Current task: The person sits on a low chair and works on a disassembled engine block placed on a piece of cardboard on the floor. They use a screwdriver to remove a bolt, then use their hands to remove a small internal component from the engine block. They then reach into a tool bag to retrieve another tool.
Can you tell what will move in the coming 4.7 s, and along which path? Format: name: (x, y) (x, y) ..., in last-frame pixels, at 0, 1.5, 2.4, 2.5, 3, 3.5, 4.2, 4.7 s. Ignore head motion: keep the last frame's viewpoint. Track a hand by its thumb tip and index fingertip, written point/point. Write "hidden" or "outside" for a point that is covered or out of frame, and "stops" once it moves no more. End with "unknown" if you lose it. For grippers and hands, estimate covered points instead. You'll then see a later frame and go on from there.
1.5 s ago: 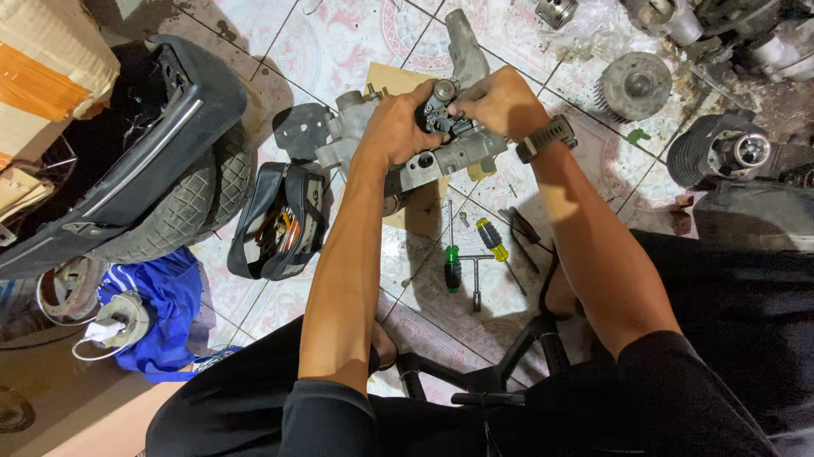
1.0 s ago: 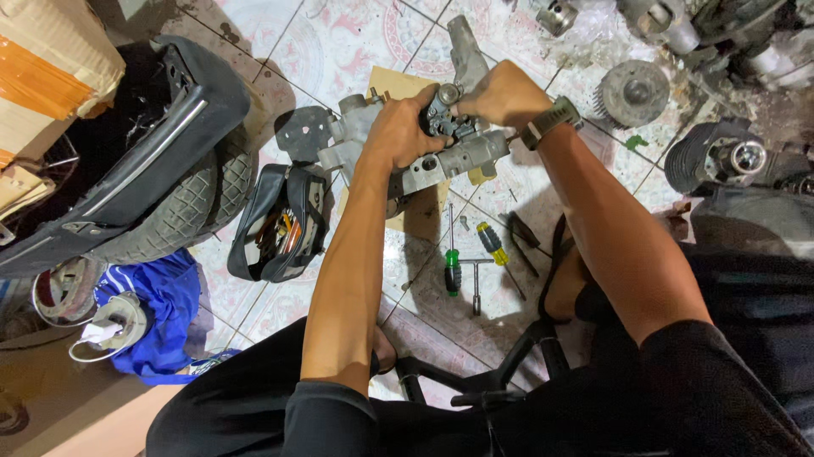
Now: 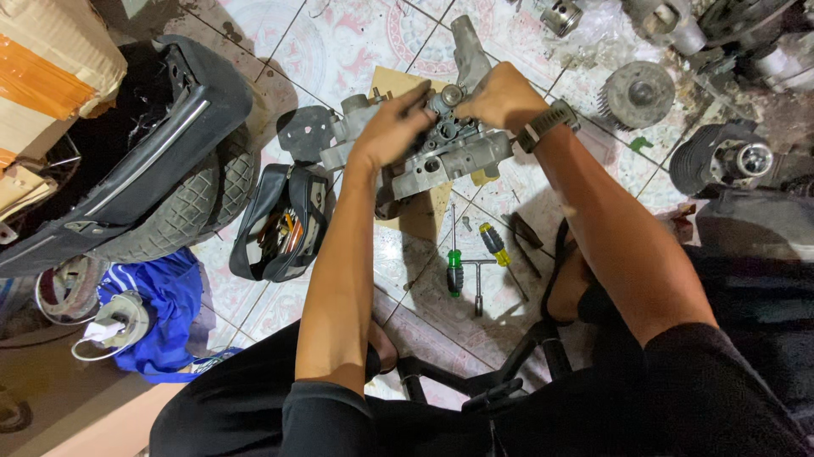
left hand: (435, 120)/(429, 81) (456, 146)/(431, 87) stops

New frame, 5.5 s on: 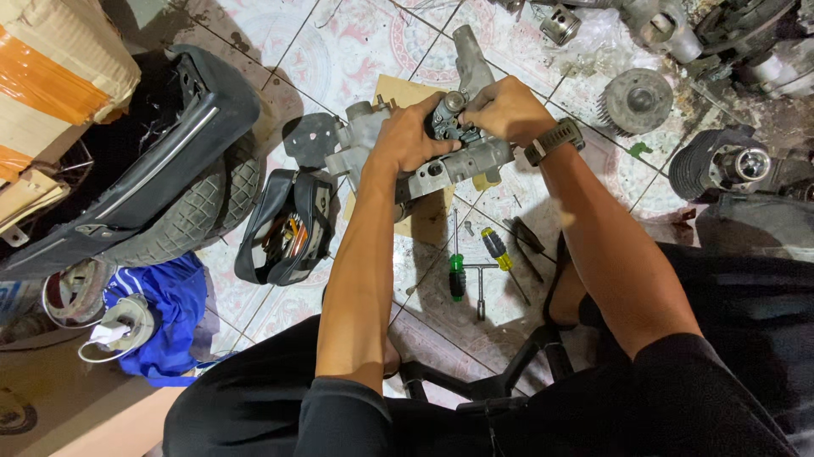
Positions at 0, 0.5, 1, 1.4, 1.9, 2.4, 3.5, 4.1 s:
right hand: (457, 120)/(464, 122) (457, 120)/(466, 121) (456, 117)/(466, 120) (451, 122)/(472, 121) (455, 116)/(470, 111) (459, 115)/(468, 110) (467, 108)/(478, 116) (463, 113)/(480, 116)

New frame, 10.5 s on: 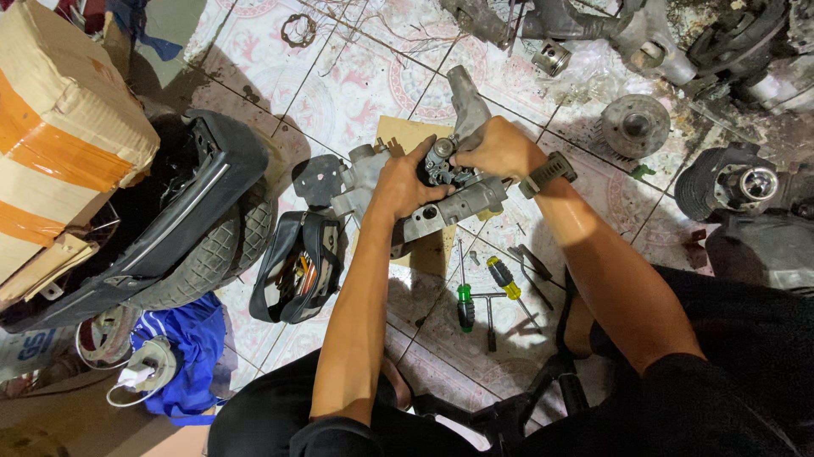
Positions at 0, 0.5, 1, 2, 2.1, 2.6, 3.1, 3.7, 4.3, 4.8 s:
small metal wrench: hidden (489, 127) (493, 156) (492, 159) (491, 157) (472, 158) hidden hidden hidden hidden
right hand: (443, 161)/(459, 156) (487, 121)/(490, 123) (498, 159)/(501, 156) (492, 158)/(497, 158) (488, 154)/(491, 152) (463, 157)/(464, 145) (456, 164)/(462, 156) stops

